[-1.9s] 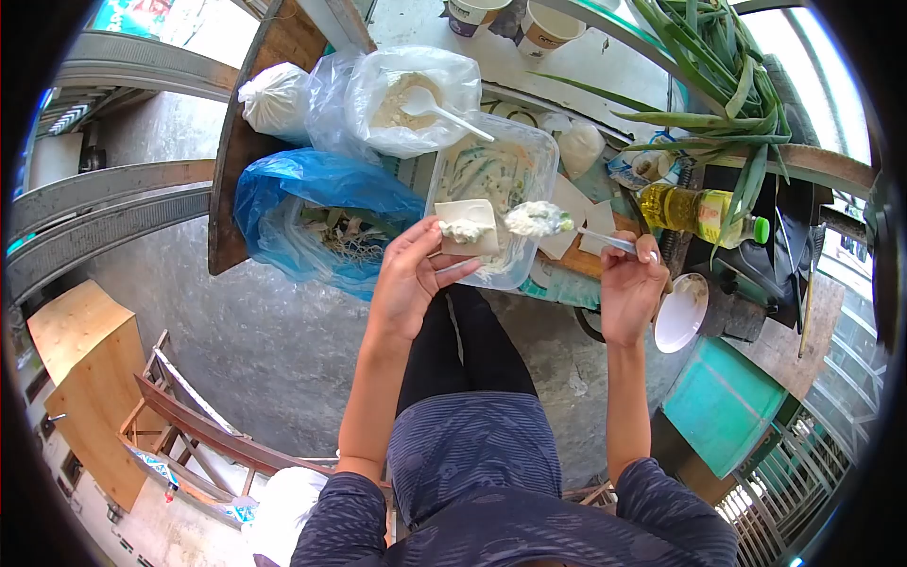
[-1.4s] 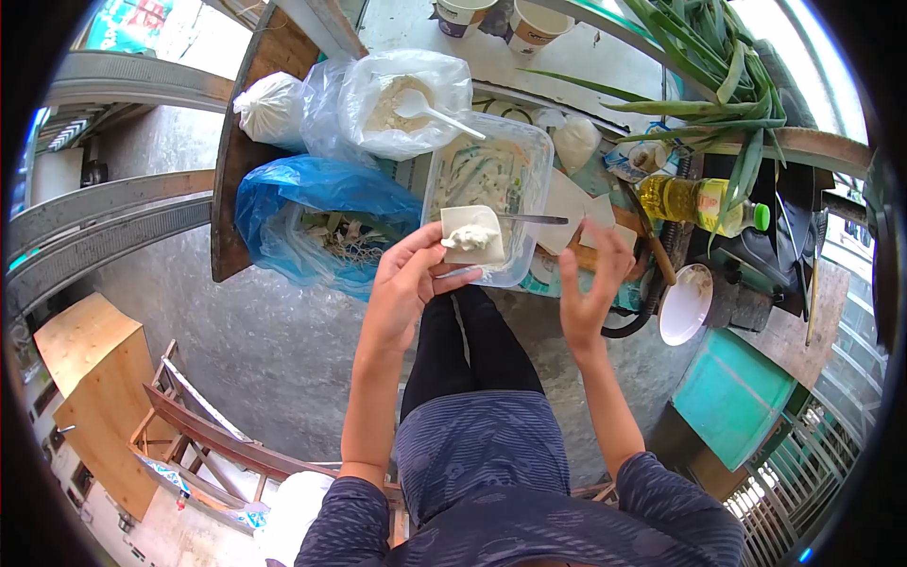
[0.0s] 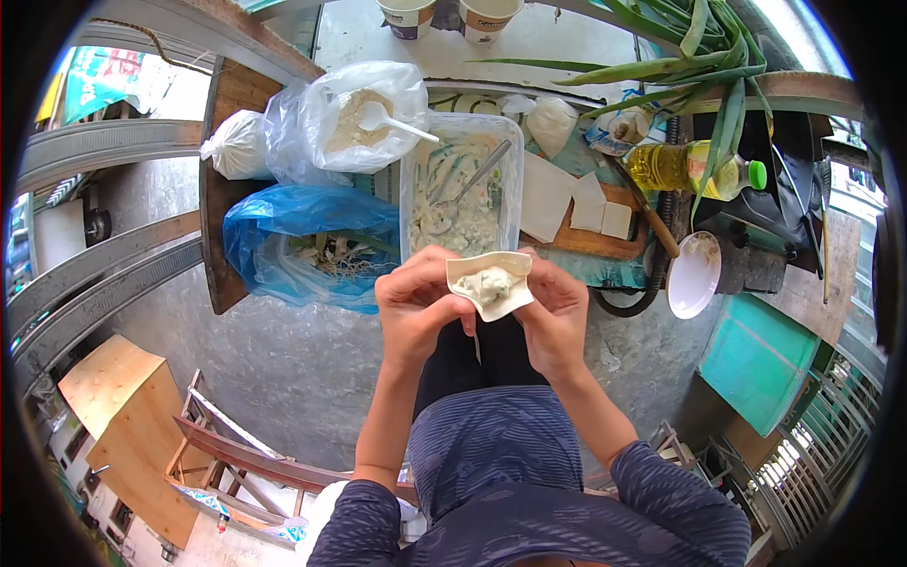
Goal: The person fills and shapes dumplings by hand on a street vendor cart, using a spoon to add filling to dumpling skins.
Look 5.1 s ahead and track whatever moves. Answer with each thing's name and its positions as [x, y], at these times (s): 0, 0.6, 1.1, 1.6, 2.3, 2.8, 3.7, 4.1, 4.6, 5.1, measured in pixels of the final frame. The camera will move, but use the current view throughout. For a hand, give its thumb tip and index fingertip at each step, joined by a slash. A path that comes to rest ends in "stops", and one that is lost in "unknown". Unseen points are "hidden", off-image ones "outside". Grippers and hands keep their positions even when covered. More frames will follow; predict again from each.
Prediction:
square dumpling skin: [490, 283] [551, 326] [676, 347] [700, 346] [727, 290] [724, 275] hidden hidden hidden hidden
square dumpling skin: [588, 198] [588, 198] [588, 198] [588, 198] [588, 198] [588, 198] [588, 198] [589, 194] [461, 272] [395, 285]
left hand: [472, 302]/[468, 269] [541, 348]/[537, 303] [654, 339]/[676, 330] [689, 337]/[703, 334] [723, 285]/[729, 281] [720, 275]/[729, 269] [552, 283]/[547, 270] [446, 303]/[433, 291] [445, 284]/[443, 258] [372, 284]/[384, 276]
right hand: [501, 299]/[500, 269] [553, 333]/[563, 310] [673, 355]/[694, 340] [698, 354]/[712, 346] [722, 296]/[726, 295] [717, 284]/[722, 283] [591, 206]/[611, 195] [592, 204]/[611, 204] [474, 272]/[481, 259] [475, 170]/[474, 165]

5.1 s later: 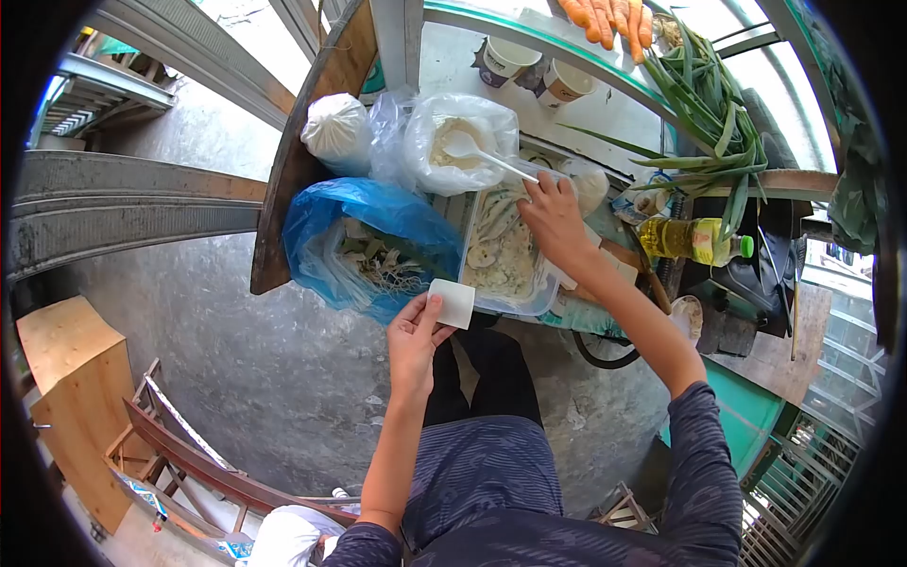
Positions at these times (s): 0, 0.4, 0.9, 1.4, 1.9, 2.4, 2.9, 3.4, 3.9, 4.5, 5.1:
metal spoon: [505, 234] [517, 234] [526, 249] [536, 263] [588, 255] [570, 287] [578, 290] [540, 266] stops
square dumpling skin: [451, 303] [454, 300] [457, 297] [459, 300] [488, 278] [521, 280] [499, 282] [492, 274] [640, 315] [691, 355] [709, 366]
left hand: [437, 297]/[443, 292] [450, 302]/[447, 291] [446, 298]/[450, 290] [443, 304]/[449, 296] [469, 278]/[479, 275] [498, 275]/[515, 273] [475, 272]/[494, 268] [472, 272]/[485, 260] [639, 315]/[645, 299] [698, 360]/[699, 339] [713, 371]/[718, 354]
right hand: [532, 216]/[531, 211] [535, 227]/[529, 217] [534, 250]/[535, 247] [562, 249]/[546, 257] [643, 268]/[623, 263] [617, 296]/[606, 295] [627, 300]/[618, 297] [588, 276]/[599, 259] [643, 341]/[648, 322] [694, 370]/[705, 354] [711, 377]/[718, 368]

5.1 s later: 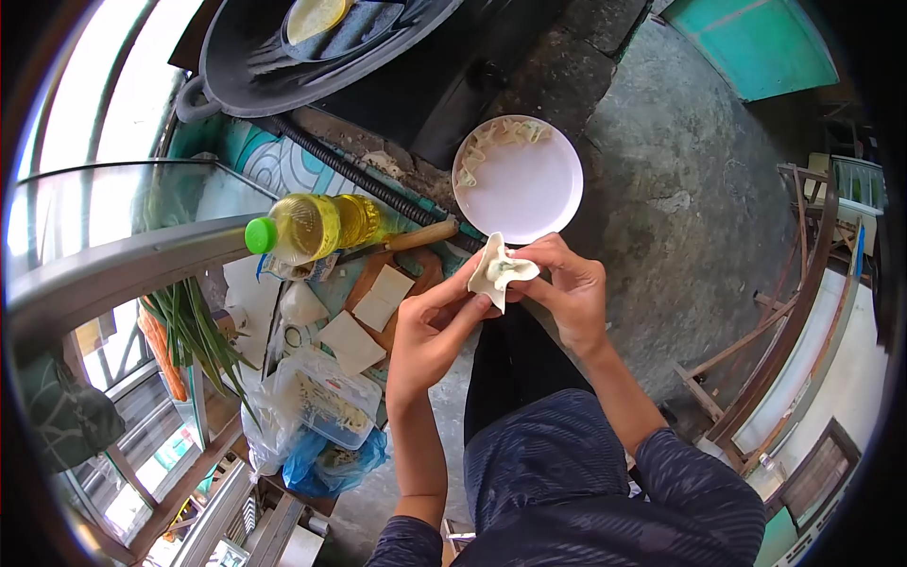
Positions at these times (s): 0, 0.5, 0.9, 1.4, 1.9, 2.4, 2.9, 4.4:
square dumpling skin: [499, 271] [518, 244] [508, 175] [497, 149] hidden hidden hidden hidden
square dumpling skin: [391, 286] [391, 286] [391, 286] [391, 286] [391, 286] hidden hidden [373, 303]
left hand: [487, 300]/[482, 248] [511, 256]/[503, 230] [499, 187]/[495, 175] [489, 193]/[480, 172] [468, 343]/[460, 331] [400, 434]/[390, 427] [370, 459]/[359, 454] [327, 458]/[324, 447]
right hand: [512, 288]/[511, 256] [526, 253]/[522, 224] [522, 184]/[523, 174] [508, 159]/[505, 146] [443, 267]/[430, 258] [377, 321]/[363, 304] [360, 318]/[352, 314] [358, 314]/[352, 304]

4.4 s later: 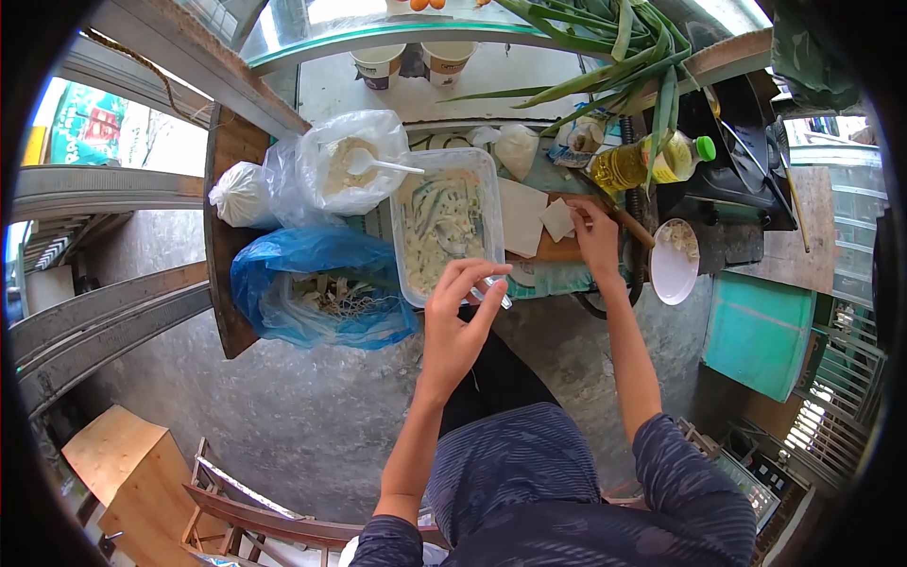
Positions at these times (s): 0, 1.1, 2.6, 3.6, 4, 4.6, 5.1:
square dumpling skin: [560, 218] [597, 237] [627, 241] [602, 195] [609, 203] [610, 214] [598, 211]
left hand: [501, 287]/[504, 272] [593, 253]/[593, 247] [605, 231]/[603, 223] [612, 207]/[609, 201] [618, 219]/[615, 211] [619, 219]/[615, 216] [604, 217]/[604, 213]
right hand: [574, 214]/[574, 204] [609, 235]/[595, 232] [650, 237]/[643, 232] [624, 215]/[618, 211] [630, 222]/[625, 217] [626, 230]/[624, 223] [619, 229]/[613, 218]

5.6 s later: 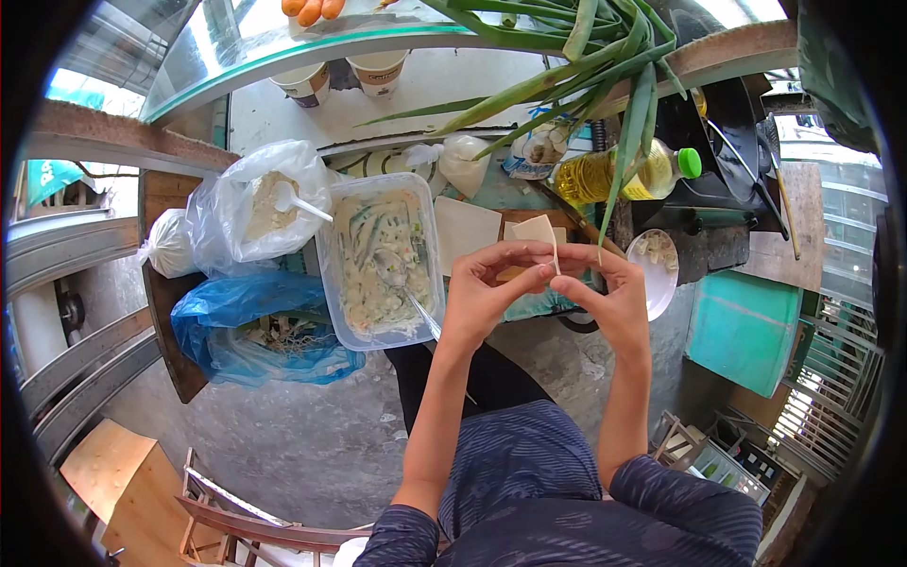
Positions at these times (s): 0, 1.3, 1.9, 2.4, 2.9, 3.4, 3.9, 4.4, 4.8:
metal spoon: [410, 295] [410, 295] [410, 295] [410, 295] [412, 250] [396, 289] [435, 271] [441, 285] [451, 292]
square dumpling skin: [539, 238] [544, 247] [513, 264] [351, 338] [312, 340] [313, 338] [312, 331] [370, 311] [377, 324]
left hand: [546, 270]/[546, 246] [545, 269]/[541, 256] [501, 253]/[515, 246] [331, 344]/[333, 342] [290, 352]/[306, 328] [291, 352]/[305, 326] [294, 344]/[304, 324] [336, 316]/[358, 305] [338, 321]/[361, 315]
right hand: [559, 275]/[556, 253] [559, 261]/[551, 251] [539, 266]/[556, 215] [461, 349]/[432, 320] [421, 254]/[411, 248] [404, 284]/[397, 290] [494, 244]/[460, 258] [510, 264]/[486, 280] [512, 269]/[500, 286]

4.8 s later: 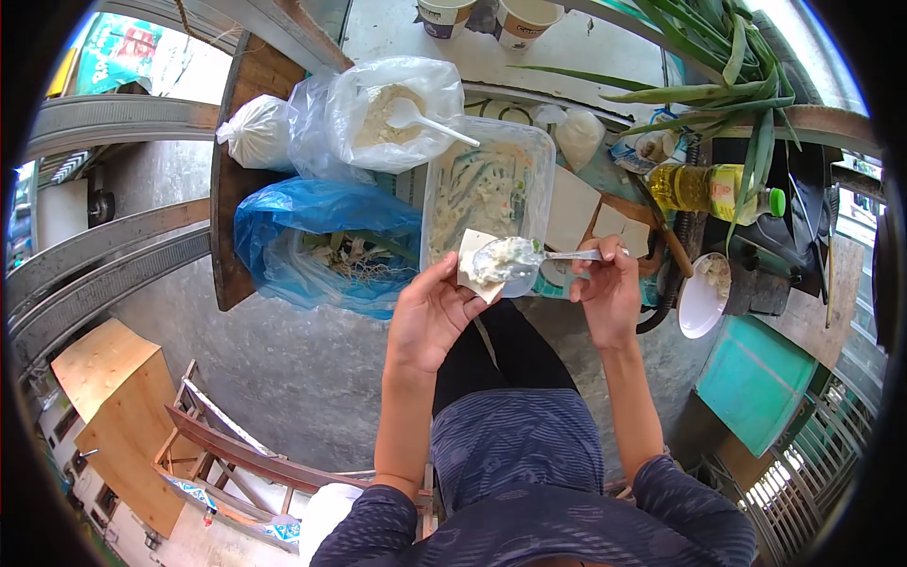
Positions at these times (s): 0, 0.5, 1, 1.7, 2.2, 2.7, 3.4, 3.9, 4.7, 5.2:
metal spoon: [548, 255] [558, 238] [532, 231] [488, 243] [488, 243] [488, 243] [488, 243] hidden hidden hidden
square dumpling skin: [483, 265] [475, 258] [468, 244] [521, 260] [522, 262] [545, 253] [587, 276] [622, 307] [657, 323] [688, 327]
left hand: [443, 253]/[467, 253] [430, 253]/[457, 250] [424, 258]/[452, 235] [486, 292]/[509, 241] [492, 292]/[494, 229] [529, 285]/[518, 229] [545, 299]/[563, 251] [577, 310]/[619, 280] [618, 322]/[645, 296] [657, 325]/[686, 294]
right hand: [622, 246]/[607, 260] [625, 243]/[614, 255] [584, 256]/[570, 251] [542, 284]/[534, 238] [528, 294]/[531, 245] [548, 292]/[562, 240] [595, 309]/[614, 254] [630, 335]/[652, 289] [664, 355]/[683, 310] [686, 358]/[714, 310]

